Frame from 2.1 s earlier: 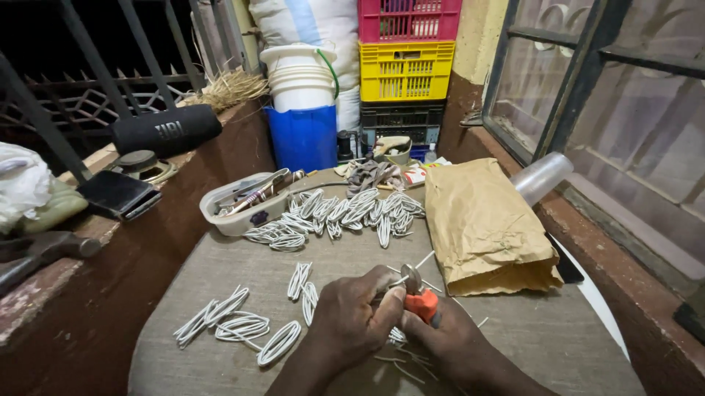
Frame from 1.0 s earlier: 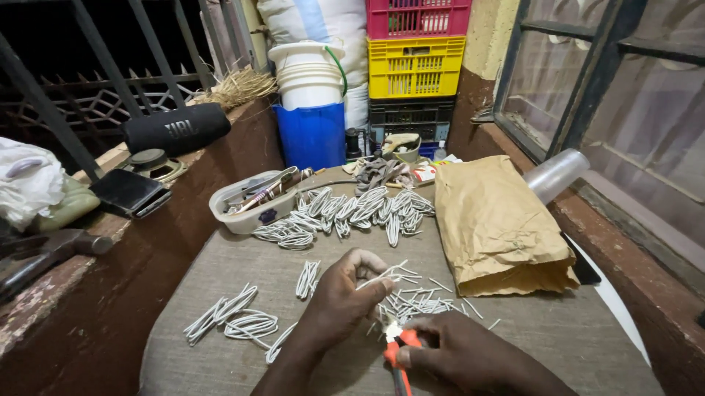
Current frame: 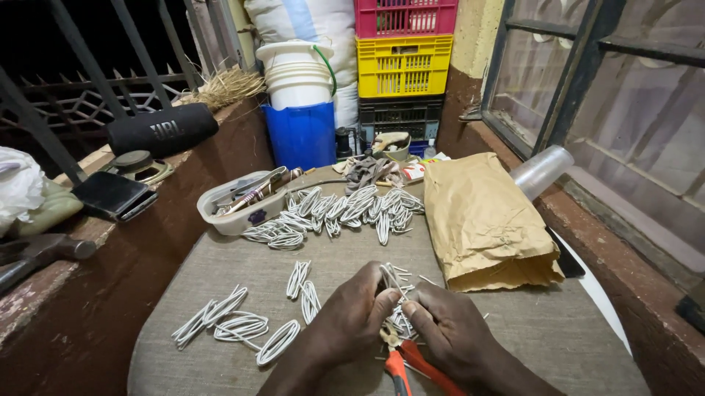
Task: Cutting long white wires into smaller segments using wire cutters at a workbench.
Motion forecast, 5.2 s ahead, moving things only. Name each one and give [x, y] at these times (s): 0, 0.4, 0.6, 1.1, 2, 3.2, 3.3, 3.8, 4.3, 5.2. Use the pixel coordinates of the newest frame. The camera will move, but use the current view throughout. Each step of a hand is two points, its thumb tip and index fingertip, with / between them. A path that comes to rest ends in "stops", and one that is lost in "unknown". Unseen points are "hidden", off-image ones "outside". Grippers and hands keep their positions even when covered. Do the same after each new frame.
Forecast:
long white wire: [392, 282] [390, 273] [390, 271] [395, 279] [423, 270] [415, 275] [412, 274] [374, 270] [383, 260] [397, 258]
left hand: [397, 293]/[385, 297] [387, 287]/[398, 261] [387, 283]/[402, 261] [386, 280]/[396, 257] [410, 293]/[415, 269] [401, 288]/[399, 289] [399, 288]/[398, 281] [382, 267]/[393, 262] [372, 285]/[387, 280] [372, 263]/[379, 239]
right hand: [405, 305]/[411, 324] [409, 299]/[420, 320] [409, 291]/[427, 323] [412, 286]/[438, 316] [471, 252]/[438, 255] [451, 264]/[445, 268] [447, 264]/[448, 272] [402, 306]/[414, 332] [437, 271]/[429, 290] [465, 260]/[452, 249]

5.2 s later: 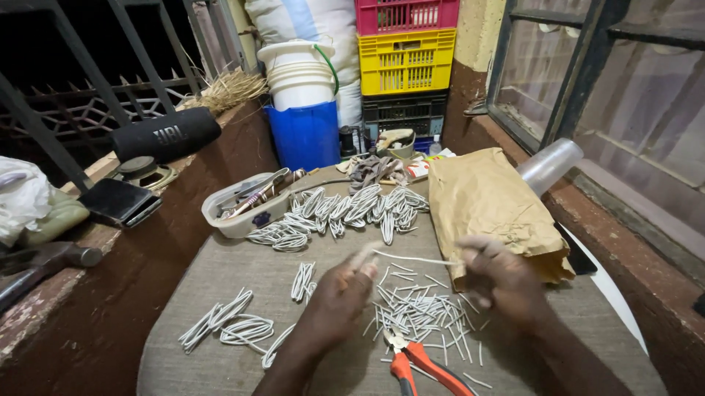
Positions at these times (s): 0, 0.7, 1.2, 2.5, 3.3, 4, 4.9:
long white wire: [399, 257] [430, 261] [463, 284] [396, 259] [430, 264] [456, 276] [462, 278]
left hand: [372, 264]/[379, 239] [399, 281]/[410, 259] [427, 316]/[448, 293] [349, 259]/[363, 249] [383, 290]/[395, 286] [408, 304]/[409, 290] [421, 310]/[415, 309]
right hand: [468, 257]/[455, 247] [511, 229]/[479, 242] [515, 225]/[494, 244] [470, 255]/[444, 258] [521, 227]/[494, 246] [544, 220]/[518, 241] [533, 222]/[509, 244]

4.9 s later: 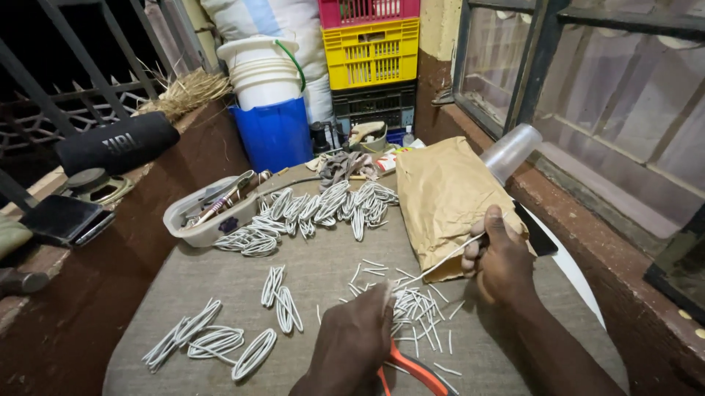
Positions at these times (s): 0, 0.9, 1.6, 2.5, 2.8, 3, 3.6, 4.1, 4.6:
long white wire: [432, 270] [440, 277] [459, 295] [434, 263] [437, 265] [430, 267] [394, 268] [359, 266] [349, 266]
left hand: [393, 305]/[388, 304] [415, 317]/[408, 321] [441, 336]/[428, 333] [389, 302]/[391, 298] [393, 304]/[399, 289] [395, 299]/[396, 278] [374, 296]/[377, 273] [352, 284]/[349, 278] [344, 281]/[342, 284]
right hand: [497, 209]/[476, 233] [470, 214]/[456, 248] [529, 209]/[502, 243] [509, 205]/[478, 227] [508, 209]/[484, 230] [501, 211]/[478, 232] [438, 235]/[423, 251] [410, 383]/[416, 346] [413, 346]/[415, 344]

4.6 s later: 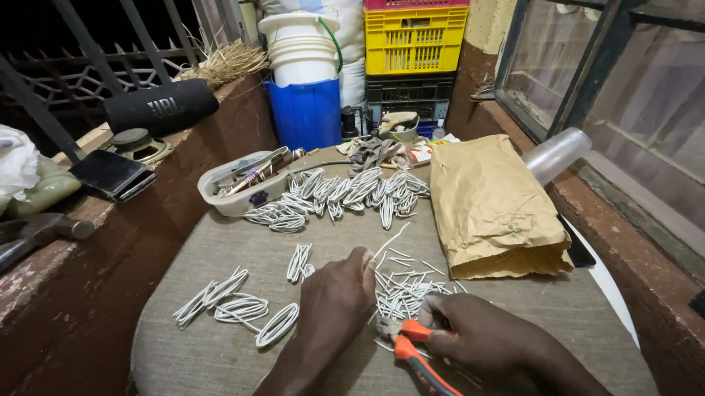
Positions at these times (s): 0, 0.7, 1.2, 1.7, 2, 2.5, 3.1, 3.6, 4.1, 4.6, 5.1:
orange-handled wire cutters: [410, 340] [457, 262] [434, 255] [427, 270] [426, 272] [423, 273] [432, 273] [433, 271] [431, 275] stops
long white wire: [377, 253] [375, 259] [377, 245] [386, 255] [378, 245] [387, 246] [405, 247] [401, 248] [402, 244] [392, 243] [394, 247]
left hand: [371, 267]/[367, 270] [368, 279]/[365, 266] [368, 252]/[373, 261] [389, 256]/[388, 259] [378, 248]/[379, 255] [388, 251]/[389, 257] [403, 261]/[400, 244] [394, 257]/[402, 256] [397, 250]/[411, 243] [389, 248]/[392, 258] [394, 248]/[390, 264]
right hand: [435, 340]/[436, 338] [452, 268]/[424, 274] [428, 270]/[411, 245] [436, 305]/[415, 269] [442, 303]/[419, 277] [430, 299]/[415, 264] [424, 287]/[416, 259] [422, 282]/[421, 262] [419, 286]/[411, 310] [440, 303]/[417, 263] [418, 294]/[424, 251]

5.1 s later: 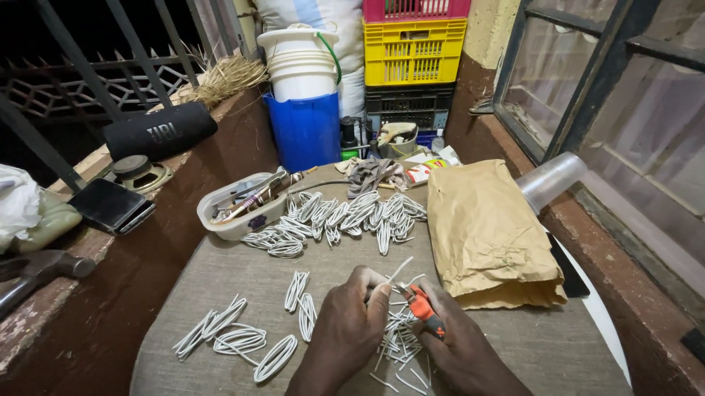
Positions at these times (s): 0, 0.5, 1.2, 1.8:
left hand: [387, 285]/[383, 300] [392, 295]/[387, 297] [401, 295]/[396, 301] [381, 287]/[394, 265]
right hand: [412, 325]/[419, 280] [410, 322]/[414, 289] [403, 329]/[396, 326] [419, 329]/[413, 323]

